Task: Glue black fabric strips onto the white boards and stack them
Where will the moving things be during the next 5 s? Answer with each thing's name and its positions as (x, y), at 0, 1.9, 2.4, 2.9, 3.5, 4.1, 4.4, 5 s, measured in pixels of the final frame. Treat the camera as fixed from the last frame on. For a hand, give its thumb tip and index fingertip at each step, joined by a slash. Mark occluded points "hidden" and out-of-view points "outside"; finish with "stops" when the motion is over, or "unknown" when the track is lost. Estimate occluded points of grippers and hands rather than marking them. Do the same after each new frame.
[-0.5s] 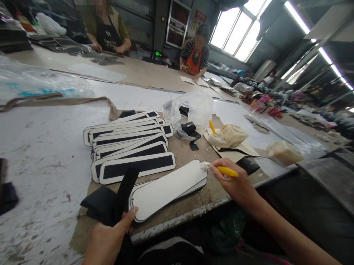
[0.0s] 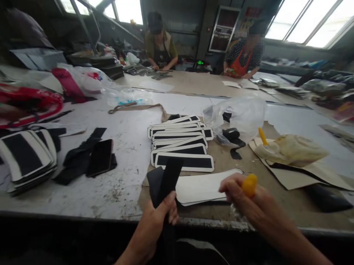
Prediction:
yellow-handled glue brush: (247, 189) hidden hidden hidden (191, 178) (186, 179) (203, 182) (239, 183)
bunch of black fabric strips: (157, 185) hidden hidden (170, 184) (157, 181) (158, 179) (161, 177) (164, 177)
black fabric strip: (171, 178) hidden hidden hidden (205, 191) (202, 191) (201, 191) (204, 190)
white rounded board: (207, 188) hidden hidden (219, 198) (205, 191) (203, 189) (204, 191) (206, 190)

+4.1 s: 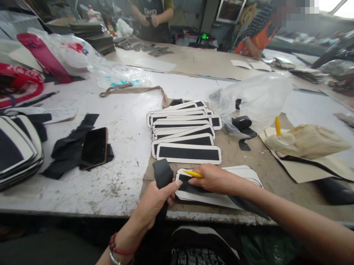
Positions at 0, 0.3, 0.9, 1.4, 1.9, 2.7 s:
yellow-handled glue brush: (194, 174) (213, 178) (252, 179) (245, 175) (263, 173) (292, 192)
bunch of black fabric strips: (163, 174) (165, 172) (169, 173) (171, 174) (169, 174) (166, 178)
black fabric strip: (213, 188) (211, 189) (214, 187) (211, 185) (214, 184) (219, 180)
white rounded board: (216, 189) (214, 189) (214, 187) (212, 186) (215, 185) (220, 182)
left hand: (182, 181)/(175, 188) (184, 181)/(175, 188) (187, 183)/(173, 189) (190, 184)/(176, 192) (188, 183)/(174, 190) (186, 185)/(178, 198)
right hand: (189, 182)/(195, 186) (213, 189)/(218, 188) (246, 183)/(252, 188) (243, 179)/(249, 181) (256, 175)/(262, 179) (267, 182)/(270, 184)

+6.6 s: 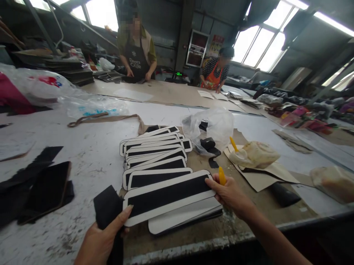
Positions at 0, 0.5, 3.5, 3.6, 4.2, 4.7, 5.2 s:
yellow-handled glue brush: (222, 179) (206, 153) (268, 152) (283, 160) (193, 211) (217, 202) (238, 193)
bunch of black fabric strips: (108, 207) (107, 166) hidden (136, 216) (132, 224) (132, 221) (132, 220)
black fabric strip: (169, 194) (163, 164) (161, 167) stops
white rounded board: (169, 196) (163, 166) (161, 168) stops
white rounded board: (185, 216) (185, 216) hidden (191, 208) (181, 216) (181, 213) (183, 210)
left hand: (134, 205)/(128, 204) (131, 170)/(128, 175) unknown
right hand: (206, 177)/(214, 187) (191, 150)/(199, 158) (263, 152)/(263, 156) (267, 155)/(265, 160) (187, 204)/(189, 207) (209, 197)/(212, 198) (231, 189)/(230, 191)

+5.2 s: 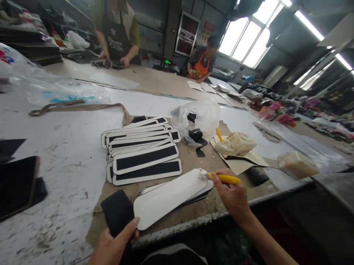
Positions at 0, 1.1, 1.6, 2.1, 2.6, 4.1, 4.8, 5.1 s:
yellow-handled glue brush: (220, 177) (175, 212) (171, 208) (206, 203) (164, 229) (151, 185) (202, 175) (198, 174)
bunch of black fabric strips: (118, 212) (117, 212) (116, 214) (87, 230) (115, 249) (113, 203) (118, 201) (121, 200)
black fabric strip: hidden hidden hidden hidden (137, 223) (166, 202) (173, 195) (170, 195)
left hand: (141, 215)/(134, 236) (137, 219)/(135, 235) (137, 221)/(135, 236) (115, 221)/(119, 233) (144, 254)/(147, 263) (132, 207)/(125, 222) (140, 202)/(128, 219) (143, 202)/(130, 216)
right hand: (214, 175)/(214, 176) (170, 208)/(170, 210) (171, 202)/(173, 203) (189, 202)/(184, 200) (135, 239)/(147, 237) (151, 194)/(154, 195) (196, 184)/(201, 190) (197, 181)/(199, 179)

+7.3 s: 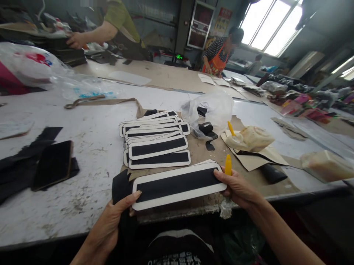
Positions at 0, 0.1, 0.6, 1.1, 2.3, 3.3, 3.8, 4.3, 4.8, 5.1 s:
yellow-handled glue brush: (228, 174) (225, 172) (214, 166) (204, 131) (217, 171) (158, 189) (180, 188) (194, 173) (169, 169) (167, 170)
bunch of black fabric strips: (121, 189) (118, 189) (107, 189) (98, 174) (140, 184) (132, 204) (139, 206) (134, 184) (137, 183) (133, 187)
black fabric strip: (179, 185) (177, 183) (175, 181) (159, 160) stops
white rounded board: (179, 186) (178, 185) (175, 181) (159, 161) stops
black fabric strip: hidden hidden hidden hidden hidden hidden (162, 190) (193, 191) (185, 184) (183, 183)
left hand: (144, 193)/(139, 187) (140, 194)/(137, 189) (128, 188)/(125, 196) (121, 156)/(110, 172) (158, 188)/(149, 185) (155, 209)/(156, 228) (158, 213)/(162, 210) (154, 189)/(148, 187) (155, 187)/(149, 184) (151, 187)/(152, 187)
right hand: (213, 171)/(218, 177) (211, 171)/(216, 176) (198, 168)/(206, 176) (193, 132)/(201, 141) (209, 165)/(211, 170) (133, 206)/(147, 205) (165, 179)/(168, 183) (185, 183)/(188, 185) (168, 178)/(170, 178) (168, 177)/(170, 177)

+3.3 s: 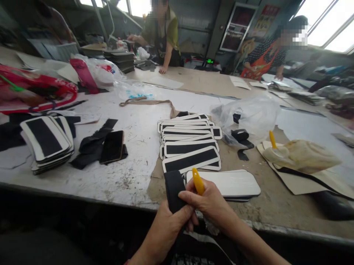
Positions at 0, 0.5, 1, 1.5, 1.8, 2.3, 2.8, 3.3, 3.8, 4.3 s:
yellow-handled glue brush: (199, 184) (221, 188) (232, 178) (201, 170) (199, 170) (219, 179) (245, 171) (243, 171) (241, 172) (267, 174)
bunch of black fabric strips: (175, 191) (179, 195) (171, 175) (173, 175) (171, 178) (185, 187) (181, 187) (180, 192) hidden hidden
black fabric strip: hidden (201, 186) (230, 196) (217, 188) (215, 187) (213, 187) (214, 182) (213, 183) (213, 182) hidden
left hand: (197, 201)/(195, 219) (197, 205)/(197, 205) (189, 184)/(182, 182) (189, 183)/(182, 179) (188, 181)/(185, 182) (182, 195)/(188, 183) (181, 194)/(184, 183) (178, 195)/(181, 187) unknown
right hand: (178, 192)/(188, 195) (207, 175)/(207, 181) (222, 186)/(224, 188) (200, 178)/(202, 179) (199, 177)/(200, 177) (222, 186)/(223, 185) (244, 176)/(249, 177) (242, 176)/(245, 176) (240, 177)/(246, 177) (260, 173)/(261, 181)

